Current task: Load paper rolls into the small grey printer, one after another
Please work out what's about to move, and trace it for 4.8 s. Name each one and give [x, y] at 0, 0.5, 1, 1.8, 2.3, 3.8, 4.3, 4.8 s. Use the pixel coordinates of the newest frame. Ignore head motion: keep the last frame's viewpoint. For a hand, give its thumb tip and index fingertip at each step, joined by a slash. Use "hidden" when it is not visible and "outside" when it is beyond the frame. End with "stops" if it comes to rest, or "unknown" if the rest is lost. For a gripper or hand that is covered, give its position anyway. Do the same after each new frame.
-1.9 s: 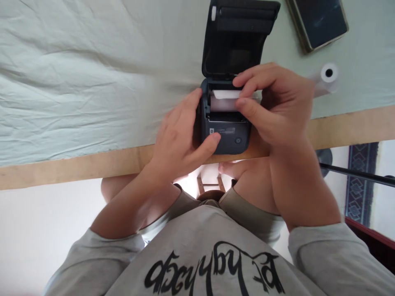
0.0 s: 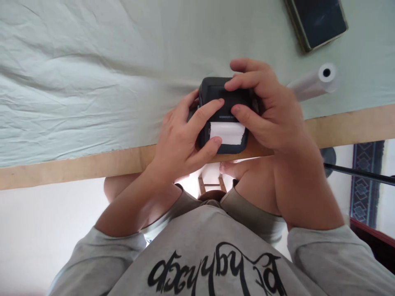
white paper roll: [227, 132] [227, 132] [227, 132] [227, 132] [227, 132] [225, 108] [255, 100] [302, 87]
left hand: [221, 141]/[222, 103] [225, 154]/[208, 90] [227, 160]/[205, 100] [228, 157]/[207, 105] [218, 147]/[203, 110] [186, 141]/[187, 150] [186, 143]/[186, 152] [191, 139]/[190, 150]
right hand: [229, 111]/[224, 92] [252, 97]/[236, 71] [253, 87]/[238, 74] [241, 102]/[241, 71] [237, 115]/[251, 80] [224, 110]/[218, 93] unknown

